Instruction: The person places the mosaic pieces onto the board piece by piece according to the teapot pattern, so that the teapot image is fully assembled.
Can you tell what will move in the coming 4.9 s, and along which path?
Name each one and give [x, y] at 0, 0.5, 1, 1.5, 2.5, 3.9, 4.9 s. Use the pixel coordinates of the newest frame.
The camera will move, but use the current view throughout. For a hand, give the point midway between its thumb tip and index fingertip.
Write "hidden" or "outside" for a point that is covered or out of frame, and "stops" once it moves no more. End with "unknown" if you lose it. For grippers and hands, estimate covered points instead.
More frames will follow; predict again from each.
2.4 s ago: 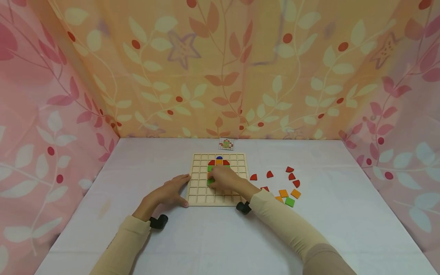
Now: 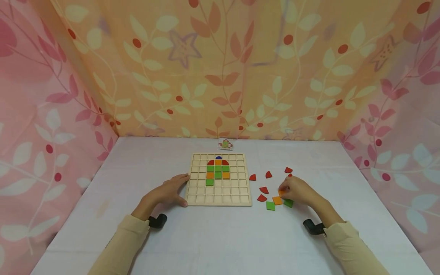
orange square tile: [282, 193] [281, 193] [271, 187] [252, 183] [220, 180] stops
right hand: [280, 196] [279, 196] [268, 190] [250, 185] [217, 184] [216, 183] [261, 198]

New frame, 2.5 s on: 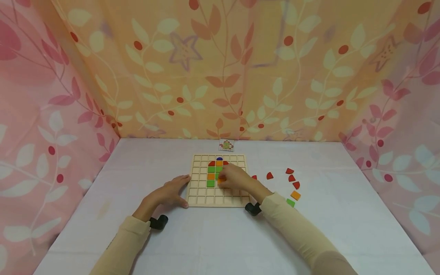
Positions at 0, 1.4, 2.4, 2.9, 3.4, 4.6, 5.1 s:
green square tile: [272, 207] [272, 207] [272, 207] [272, 206] [271, 205] [256, 190] [246, 185]
right hand: [218, 185] [217, 184] [262, 199] [268, 208] [269, 208] [255, 193] [245, 188]

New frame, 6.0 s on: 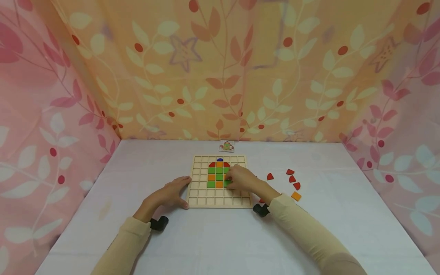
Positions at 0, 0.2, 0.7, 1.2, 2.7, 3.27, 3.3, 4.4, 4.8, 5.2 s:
orange square tile: [280, 204] [280, 204] [280, 204] [280, 204] [280, 203] [277, 198] [277, 198] [233, 186] [221, 185] [213, 187]
right hand: [225, 186] [225, 186] [226, 185] [244, 181] [277, 206] [275, 202] [274, 201] [228, 189] [216, 189] [210, 191]

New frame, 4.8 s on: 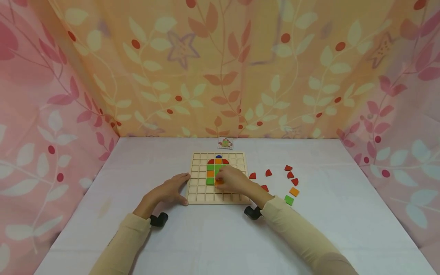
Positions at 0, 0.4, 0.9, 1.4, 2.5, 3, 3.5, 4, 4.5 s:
orange square tile: [219, 182] [212, 184] [208, 188] stops
right hand: [215, 186] [208, 188] [206, 190] [206, 192] [250, 188] [272, 195] [286, 203] [289, 204] [289, 204]

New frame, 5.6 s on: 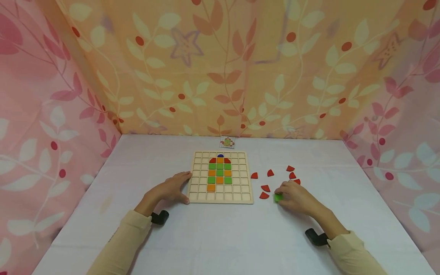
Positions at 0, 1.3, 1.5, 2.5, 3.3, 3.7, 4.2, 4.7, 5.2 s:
green square tile: [278, 197] [234, 187] [229, 187] [219, 188] stops
right hand: [277, 200] [231, 190] [226, 190] [216, 190] [236, 180] [257, 174] [284, 188] [296, 197] [296, 198]

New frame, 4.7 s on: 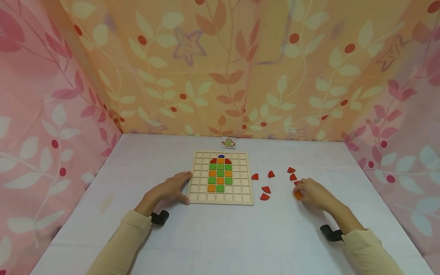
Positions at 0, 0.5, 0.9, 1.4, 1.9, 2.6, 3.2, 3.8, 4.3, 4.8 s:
orange square tile: [298, 196] [297, 196] [298, 195] [284, 189] [270, 185] [254, 182] [241, 184] [231, 186] [228, 188] [228, 189]
right hand: [297, 199] [297, 199] [296, 199] [283, 192] [269, 187] [252, 185] [239, 187] [227, 190] stops

